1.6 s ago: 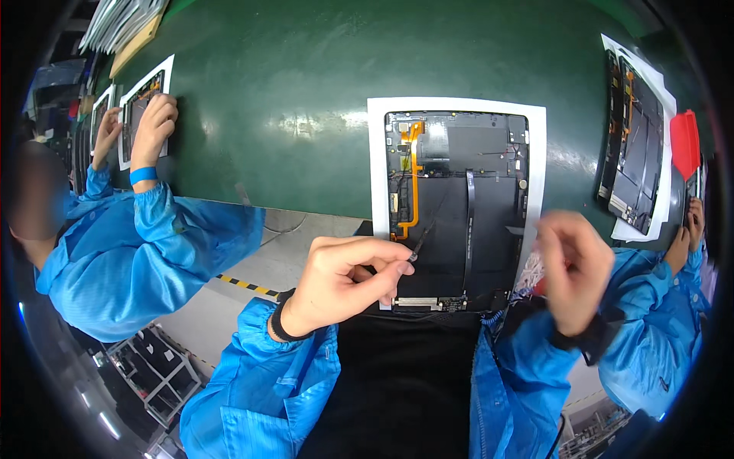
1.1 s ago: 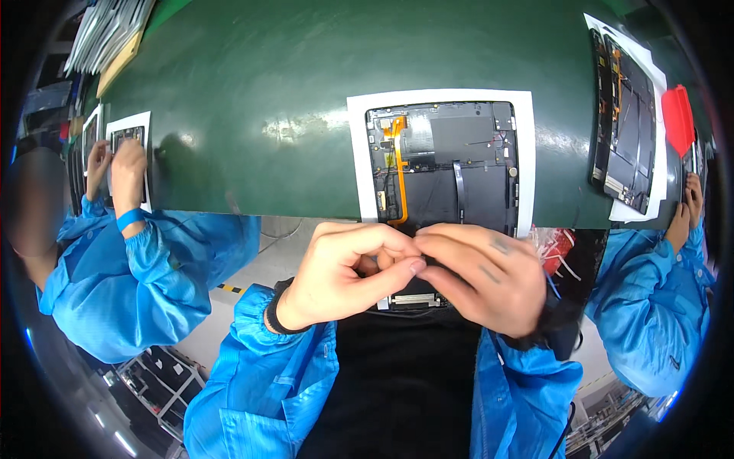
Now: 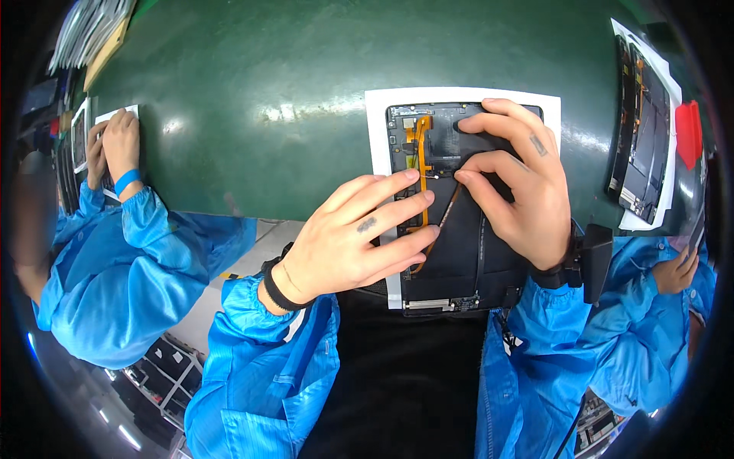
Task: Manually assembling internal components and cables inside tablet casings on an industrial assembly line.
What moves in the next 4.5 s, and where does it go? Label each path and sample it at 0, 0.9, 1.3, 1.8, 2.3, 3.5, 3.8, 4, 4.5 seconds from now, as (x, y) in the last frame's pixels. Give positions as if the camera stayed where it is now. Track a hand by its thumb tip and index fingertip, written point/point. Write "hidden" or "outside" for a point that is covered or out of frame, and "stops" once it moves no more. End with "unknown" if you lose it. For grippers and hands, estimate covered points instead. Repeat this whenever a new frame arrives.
black flex cable: (481, 241) (481, 241) (481, 241) (481, 241) (481, 241) (483, 262) (476, 256) (477, 258) (487, 321)
white adhesive backing strip: hidden hidden hidden hidden hidden (487, 266) (484, 265) (485, 269) (536, 262)
left hand: (414, 258)/(431, 233) (409, 260)/(437, 233) (415, 246)/(444, 213) (418, 234)/(446, 201) (422, 228)/(453, 185) (473, 300)/(486, 278) (471, 301)/(484, 285) (469, 307)/(482, 293) (433, 362)/(456, 350)
right hand: (471, 175)/(478, 170) (469, 178)/(478, 171) (469, 178)/(477, 171) (466, 176)/(473, 169) (493, 162)/(497, 149) (485, 291)/(501, 276) (499, 279)/(504, 274) (493, 278)/(501, 278) (570, 239)/(576, 238)

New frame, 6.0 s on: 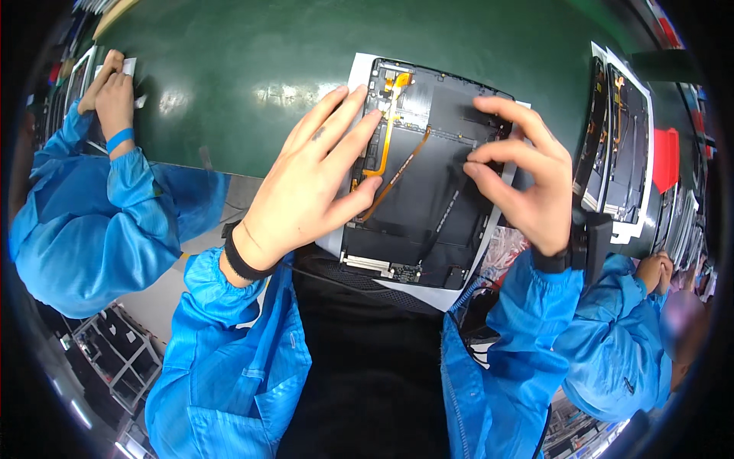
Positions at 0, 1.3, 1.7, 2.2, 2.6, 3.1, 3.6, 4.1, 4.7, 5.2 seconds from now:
black tablet casing: (427, 172) (427, 168) (428, 167) (428, 167) (428, 167) (428, 167) (428, 167) (433, 173) (369, 91) (304, 48)
white protective sheet: (420, 177) (414, 178) (415, 177) (415, 177) (415, 177) (415, 177) (415, 177) (425, 181) (370, 112) (303, 61)
black flex cable: (445, 215) (435, 204) (435, 204) (437, 202) (438, 199) (437, 201) (431, 203) (305, 67) stops
left hand: (365, 180)/(379, 113) (389, 285)/(419, 265) (389, 284)/(417, 262) (395, 278)/(418, 246) (409, 258)/(432, 216) (417, 223)/(444, 178) (423, 196)/(448, 148) (312, 221)/(304, 199) (284, 138)/(277, 130) (218, 105)/(217, 85)
right hand: (478, 169)/(481, 155) (461, 142)/(461, 135) (461, 141)/(461, 135) (465, 138)/(463, 132) (463, 140)/(461, 132) (462, 144)/(461, 138) (472, 119)/(472, 111) (501, 113)/(505, 105) (581, 238)/(596, 217) (591, 217)/(593, 211)

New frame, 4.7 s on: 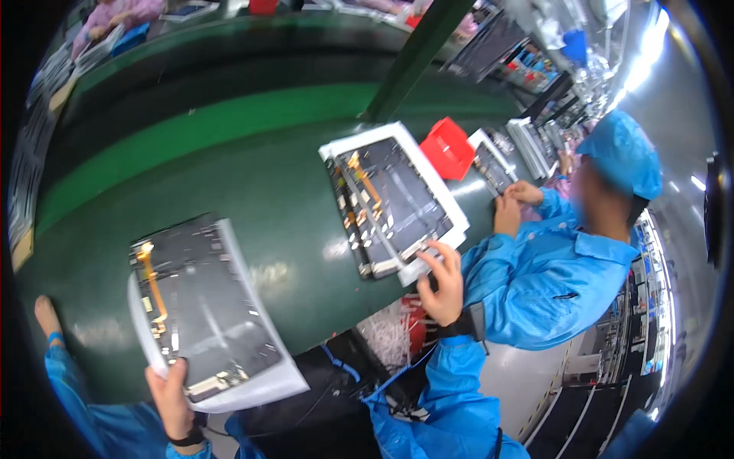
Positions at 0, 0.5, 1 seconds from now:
black tablet casing: (204, 304) (150, 292) (150, 292)
white protective sheet: (213, 318) (155, 305) (155, 305)
black tablet casing: (397, 199) (393, 194) (344, 210)
left hand: (176, 363)/(169, 358) (124, 354)/(115, 338) (275, 371)/(273, 334)
right hand: (421, 279)/(416, 257) (416, 258)/(414, 254) (342, 296)/(344, 293)

